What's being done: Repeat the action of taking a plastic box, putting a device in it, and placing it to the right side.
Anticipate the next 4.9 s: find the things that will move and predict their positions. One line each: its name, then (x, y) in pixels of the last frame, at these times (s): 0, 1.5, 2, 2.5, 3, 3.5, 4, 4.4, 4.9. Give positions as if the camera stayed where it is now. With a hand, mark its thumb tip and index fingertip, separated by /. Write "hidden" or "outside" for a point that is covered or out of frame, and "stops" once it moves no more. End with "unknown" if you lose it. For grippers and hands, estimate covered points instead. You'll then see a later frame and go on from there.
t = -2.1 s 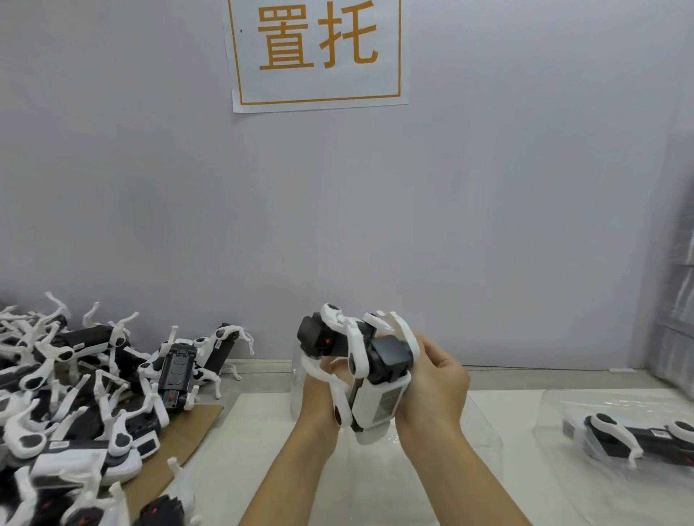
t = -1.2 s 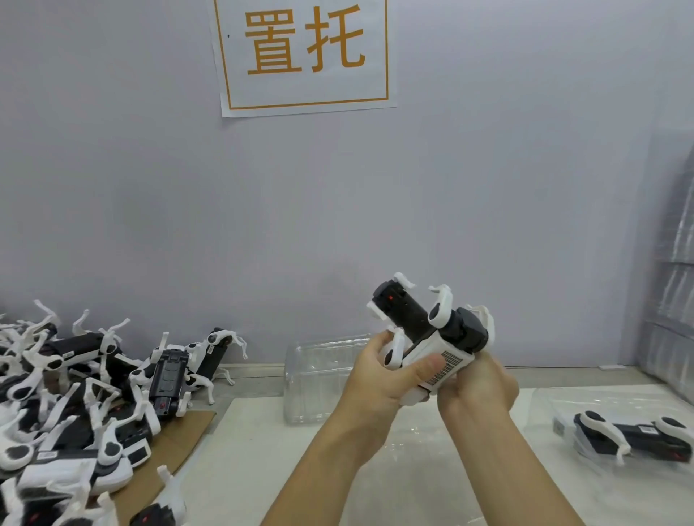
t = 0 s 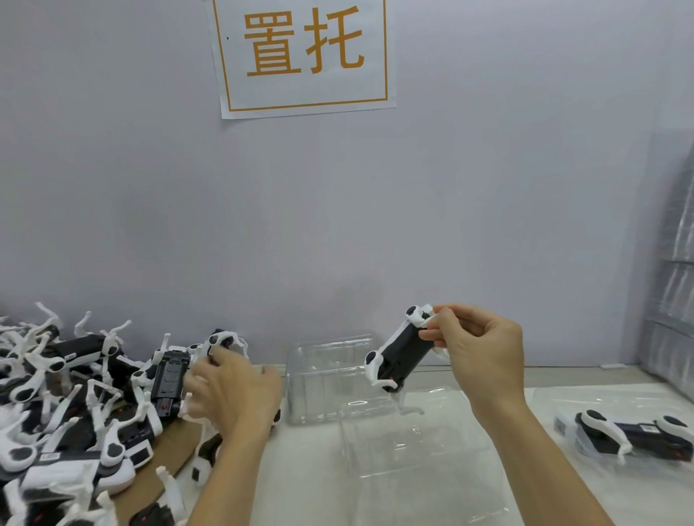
black and white robot dog: (402, 350) (363, 330) (441, 337) (413, 371) (389, 384) (392, 419) (393, 419) (396, 418) (401, 422)
clear plastic tray: (418, 442) (418, 442) (418, 442) (408, 474) (410, 470) (406, 468) (408, 467) stops
left hand: (262, 373)/(227, 365) (382, 325)/(335, 328) (360, 392)/(361, 381) (353, 405)/(361, 400) (356, 399)/(367, 399) (354, 407)/(365, 398) (355, 408)/(366, 400) (352, 406)/(366, 400) (363, 398)/(370, 399)
right hand: (442, 316)/(430, 313) (358, 362)/(349, 343) (418, 337)/(439, 328) (414, 368)/(404, 356) (387, 385)/(376, 374) (390, 427)/(376, 405) (394, 427)/(381, 406) (401, 427)/(383, 406) (404, 430)/(386, 410)

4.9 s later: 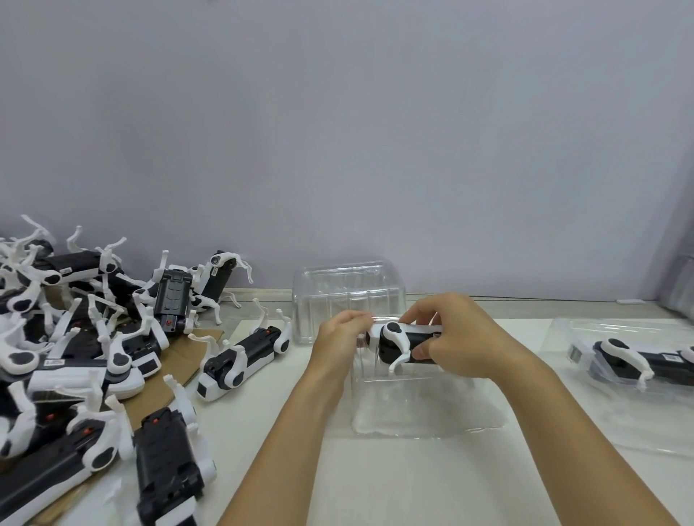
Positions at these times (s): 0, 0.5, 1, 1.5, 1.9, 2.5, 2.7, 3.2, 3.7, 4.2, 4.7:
black and white robot dog: (413, 343) (417, 343) (415, 349) (413, 354) (414, 355) (416, 355) (417, 357) (423, 355) (424, 357) (423, 356) (417, 354)
left hand: (372, 321)/(380, 321) (381, 321)/(386, 326) (376, 336)/(385, 330) (372, 343)/(375, 322) (378, 339)/(382, 339) (398, 343)/(388, 342) (398, 344)/(383, 342) (394, 341)/(383, 340) (408, 333)/(403, 332) (410, 333)/(402, 329) (365, 304)/(379, 306)
right hand: (415, 351)/(398, 331) (417, 350)/(404, 326) (410, 357)/(395, 332) (409, 362)/(394, 337) (408, 363)/(394, 338) (409, 363)/(394, 336) (409, 363)/(394, 336) (455, 335)/(452, 327) (441, 326)/(436, 332) (453, 344)/(447, 334) (370, 344)/(378, 330)

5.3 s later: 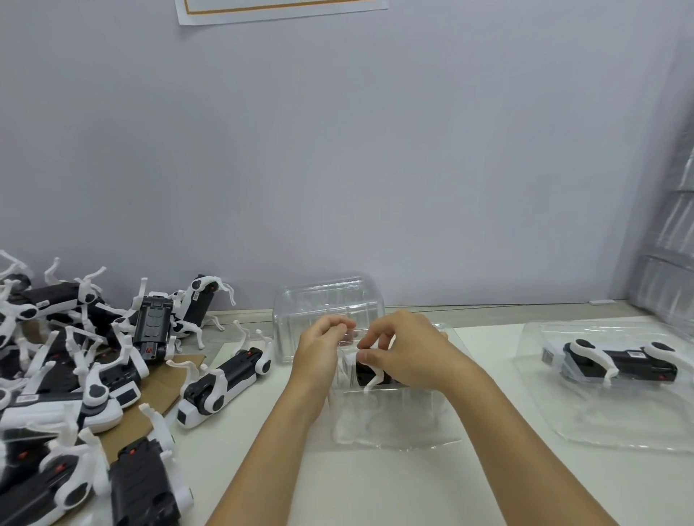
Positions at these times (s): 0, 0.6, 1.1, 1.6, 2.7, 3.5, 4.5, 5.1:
black and white robot dog: (396, 369) (399, 367) (394, 368) (394, 369) (405, 368) (387, 280) (341, 249) (337, 249)
clear plastic tray: (399, 390) (407, 389) (403, 389) (403, 389) (409, 392) (393, 291) (324, 260) (313, 263)
left hand: (341, 328)/(358, 327) (341, 331)/(357, 326) (344, 334)/(358, 329) (344, 335)/(358, 328) (435, 405)/(425, 344) (410, 332)/(395, 277) (304, 258)/(332, 249) (284, 262)/(341, 250)
right hand: (352, 352)/(356, 350) (436, 352)/(413, 345) (348, 354)/(351, 345) (356, 364)/(350, 356) (443, 302)/(417, 299) (431, 255)/(438, 239) (428, 247)/(417, 223) (379, 271)/(370, 237)

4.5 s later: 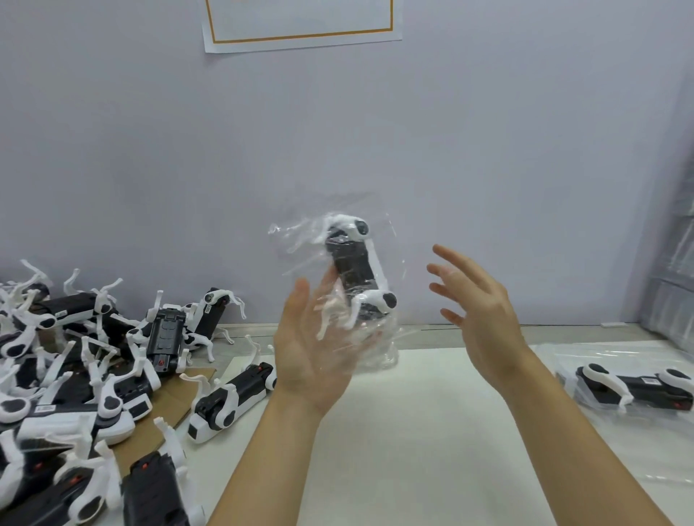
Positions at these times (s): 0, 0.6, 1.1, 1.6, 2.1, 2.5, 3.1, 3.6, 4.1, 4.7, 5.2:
black and white robot dog: (356, 269) (352, 269) (391, 348) (418, 388) (474, 384) (475, 381) (525, 379) (536, 378) stops
clear plastic tray: (338, 280) (328, 282) (392, 352) (423, 411) (477, 405) (480, 404) (533, 402) (545, 399) (539, 399) stops
stack of clear plastic trays: (342, 336) (342, 336) (342, 336) (342, 336) (342, 336) (342, 336) (342, 336) (342, 336) (338, 333) (358, 316) (366, 312)
clear tray holding a robot dog: (633, 394) (633, 394) (633, 394) (633, 394) (633, 394) (633, 394) (666, 392) stops
left hand: (321, 278)/(346, 269) (301, 281)/(355, 269) (397, 359)/(396, 325) (341, 324)/(344, 334) (358, 350)/(372, 367) (309, 356)/(321, 357) (299, 353)/(307, 352) (305, 346)/(302, 335) (336, 347)/(339, 328) (304, 322)/(301, 319) (359, 326)/(362, 321)
right hand: (442, 270)/(430, 245) (394, 292)/(384, 258) (478, 292)/(467, 268) (447, 296)/(429, 280) (391, 316)/(368, 309) (344, 376)/(347, 347) (393, 363)/(419, 344) (406, 363)/(429, 347) (370, 355)/(370, 316) (390, 321)/(384, 305) (383, 316)/(393, 313)

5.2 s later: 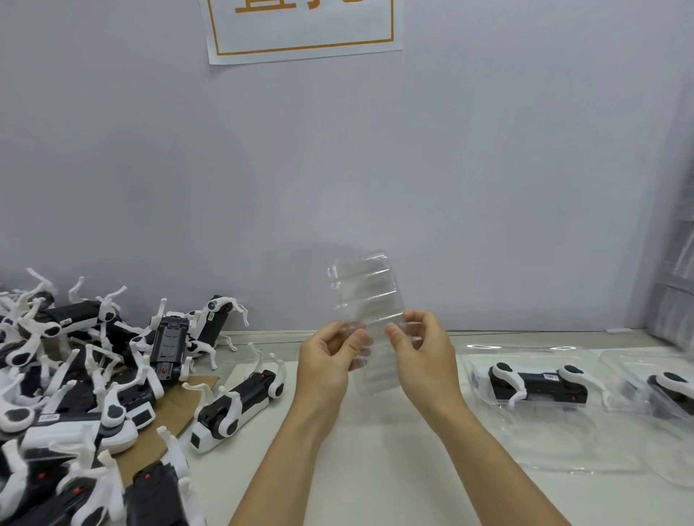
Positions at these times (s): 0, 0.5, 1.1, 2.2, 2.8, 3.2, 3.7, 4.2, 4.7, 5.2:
stack of clear plastic trays: (369, 320) (367, 323) (362, 324) (345, 324) (333, 329) (324, 324) (344, 348) (347, 349) (359, 337) (360, 348)
clear plastic tray: hidden hidden hidden (359, 321) (379, 316) (425, 293) (444, 288) (441, 278) (441, 274) (415, 267)
left hand: (362, 333)/(365, 328) (348, 333)/(365, 331) (344, 333)/(361, 331) (323, 338)/(339, 329) (309, 344)/(324, 332) (304, 345)/(306, 331) (361, 365)/(365, 391) (314, 341)/(312, 337) (315, 351)/(323, 342) (312, 324)/(326, 317)
right hand: (386, 323)/(396, 320) (392, 323)/(395, 316) (390, 325)/(392, 317) (377, 328)/(374, 323) (402, 320)/(395, 315) (446, 303)/(435, 297) (469, 301)/(455, 290) (488, 297)/(468, 283) (481, 298)/(464, 285) (444, 272)/(428, 271)

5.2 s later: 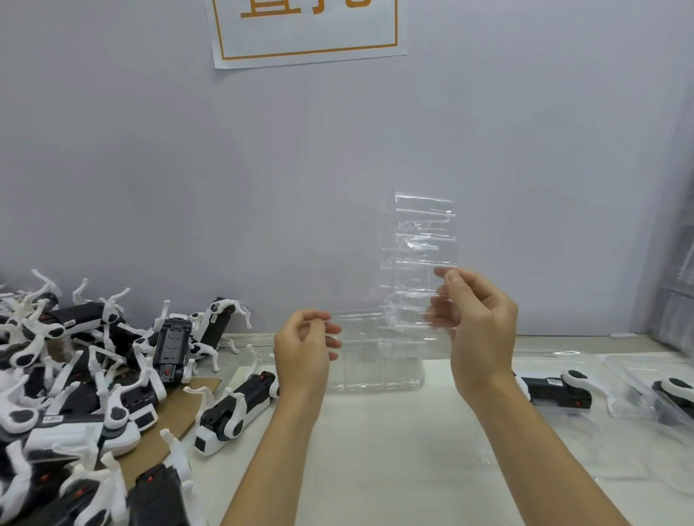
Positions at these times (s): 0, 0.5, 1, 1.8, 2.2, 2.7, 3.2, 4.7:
black and white robot dog: (239, 409) (239, 409) (239, 409) (239, 409) (239, 409) (238, 408) (245, 382) (333, 268)
clear plastic tray: (419, 271) (373, 299) (355, 347) (382, 332) (363, 437) (367, 450) stops
left hand: (315, 327)/(330, 321) (312, 241)/(321, 245) (316, 267)/(308, 271) (268, 273)/(280, 276) (260, 328)/(258, 324) (251, 385)/(246, 369) (258, 375)/(252, 362) (347, 276)/(331, 269)
right hand: (447, 276)/(431, 275) (369, 280)/(382, 276) (336, 352)/(339, 333) (434, 321)/(440, 307) (408, 383)/(409, 367) (412, 393)/(419, 380) (403, 386)/(414, 368) (334, 322)/(333, 272)

